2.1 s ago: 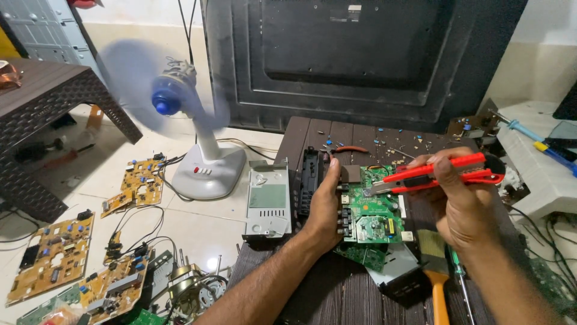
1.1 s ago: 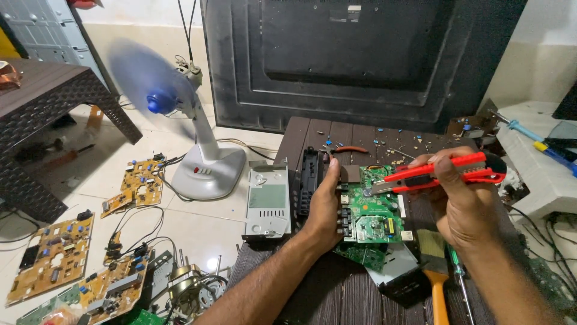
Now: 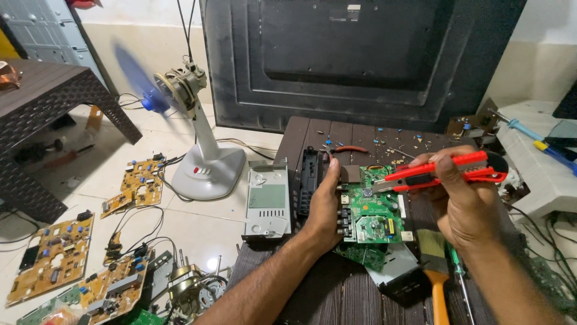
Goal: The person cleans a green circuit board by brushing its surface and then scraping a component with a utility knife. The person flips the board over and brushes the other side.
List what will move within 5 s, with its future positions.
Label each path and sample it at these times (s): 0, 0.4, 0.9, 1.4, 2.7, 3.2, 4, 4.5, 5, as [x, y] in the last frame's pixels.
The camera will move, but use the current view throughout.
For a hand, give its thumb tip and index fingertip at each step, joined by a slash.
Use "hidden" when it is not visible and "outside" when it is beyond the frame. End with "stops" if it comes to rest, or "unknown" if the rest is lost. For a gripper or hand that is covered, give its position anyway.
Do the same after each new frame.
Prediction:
left hand: [333, 163]/[333, 161] [333, 164]/[332, 162] [332, 162]/[346, 162] [333, 163]/[343, 159] [333, 163]/[332, 163] stops

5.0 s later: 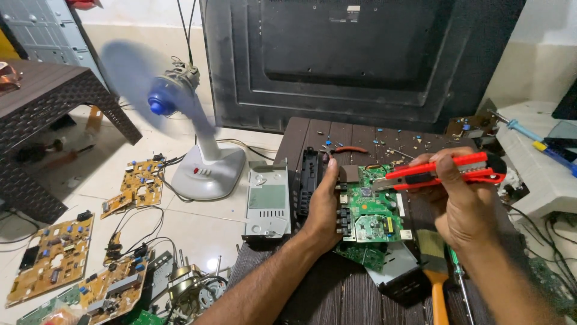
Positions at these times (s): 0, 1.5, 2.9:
red utility knife: [437, 172] [479, 163] [494, 312]
left hand: [331, 164]/[333, 162] [336, 163]/[353, 163] [362, 197]/[355, 179]
right hand: [443, 158]/[438, 160] [496, 144]/[480, 151] outside/[489, 282]

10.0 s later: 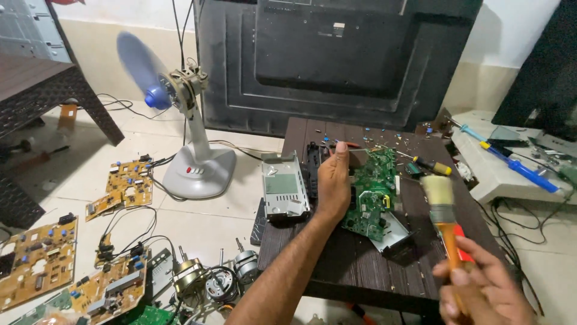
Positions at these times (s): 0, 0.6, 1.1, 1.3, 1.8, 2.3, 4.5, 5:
green circuit board: [371, 183] [374, 184] [374, 187] [373, 182] [361, 179] [373, 196] [342, 218] [341, 214]
orange-handled paintbrush: [448, 237] [376, 229] [373, 253] [442, 235] [433, 249] [445, 257] stops
left hand: [342, 148]/[362, 168] [344, 151]/[355, 176] [342, 150]/[364, 168] [337, 146]/[358, 169] [340, 148]/[357, 158] [352, 150]/[368, 165] [319, 181]/[355, 184] [315, 180]/[348, 172]
right hand: [456, 278]/[461, 243] [394, 248]/[391, 219] [390, 274]/[383, 244] [447, 262]/[453, 240] [438, 275]/[442, 258] [401, 244]/[403, 214] unknown

